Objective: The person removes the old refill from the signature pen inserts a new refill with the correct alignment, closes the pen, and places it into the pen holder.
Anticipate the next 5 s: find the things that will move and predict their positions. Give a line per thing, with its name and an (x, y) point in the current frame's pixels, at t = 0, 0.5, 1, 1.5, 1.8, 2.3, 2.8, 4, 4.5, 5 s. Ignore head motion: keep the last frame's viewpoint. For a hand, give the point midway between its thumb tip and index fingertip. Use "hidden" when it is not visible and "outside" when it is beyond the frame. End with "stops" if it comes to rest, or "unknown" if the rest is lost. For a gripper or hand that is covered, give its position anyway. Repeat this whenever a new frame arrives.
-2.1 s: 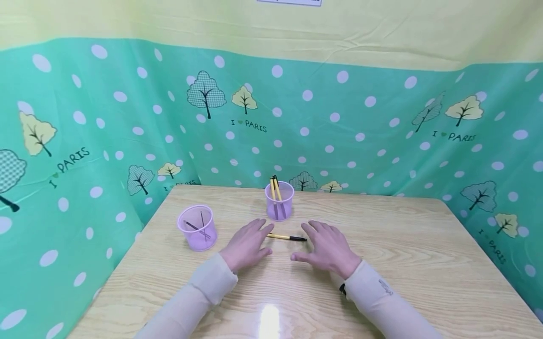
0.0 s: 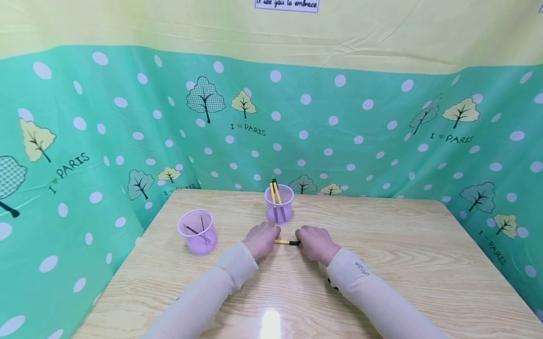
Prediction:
left hand: (268, 242) (269, 242) (270, 242) (271, 242) (272, 242) (277, 242) (279, 244) (283, 242) stops

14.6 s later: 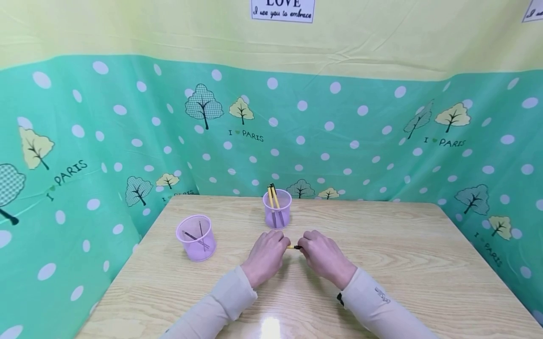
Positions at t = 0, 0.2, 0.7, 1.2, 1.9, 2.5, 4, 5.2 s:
yellow pen barrel: (288, 248) (287, 247) (287, 248) (288, 247) (287, 247) (286, 247) (276, 246) (269, 245)
left hand: (282, 251) (287, 250) (281, 249) (281, 251) (284, 248) (281, 249) (268, 249) (261, 249)

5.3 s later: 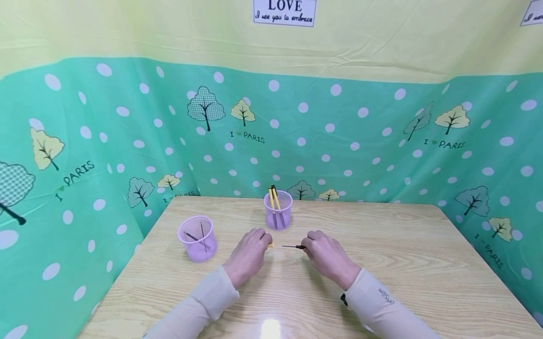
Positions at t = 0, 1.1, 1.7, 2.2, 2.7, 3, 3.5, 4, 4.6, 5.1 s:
yellow pen barrel: (270, 246) (267, 257) (265, 259) (265, 260) (265, 260) (265, 260) (243, 260) stops
left hand: (261, 249) (262, 259) (259, 261) (258, 262) (258, 263) (258, 262) (262, 260) (272, 256) (281, 254) (285, 253)

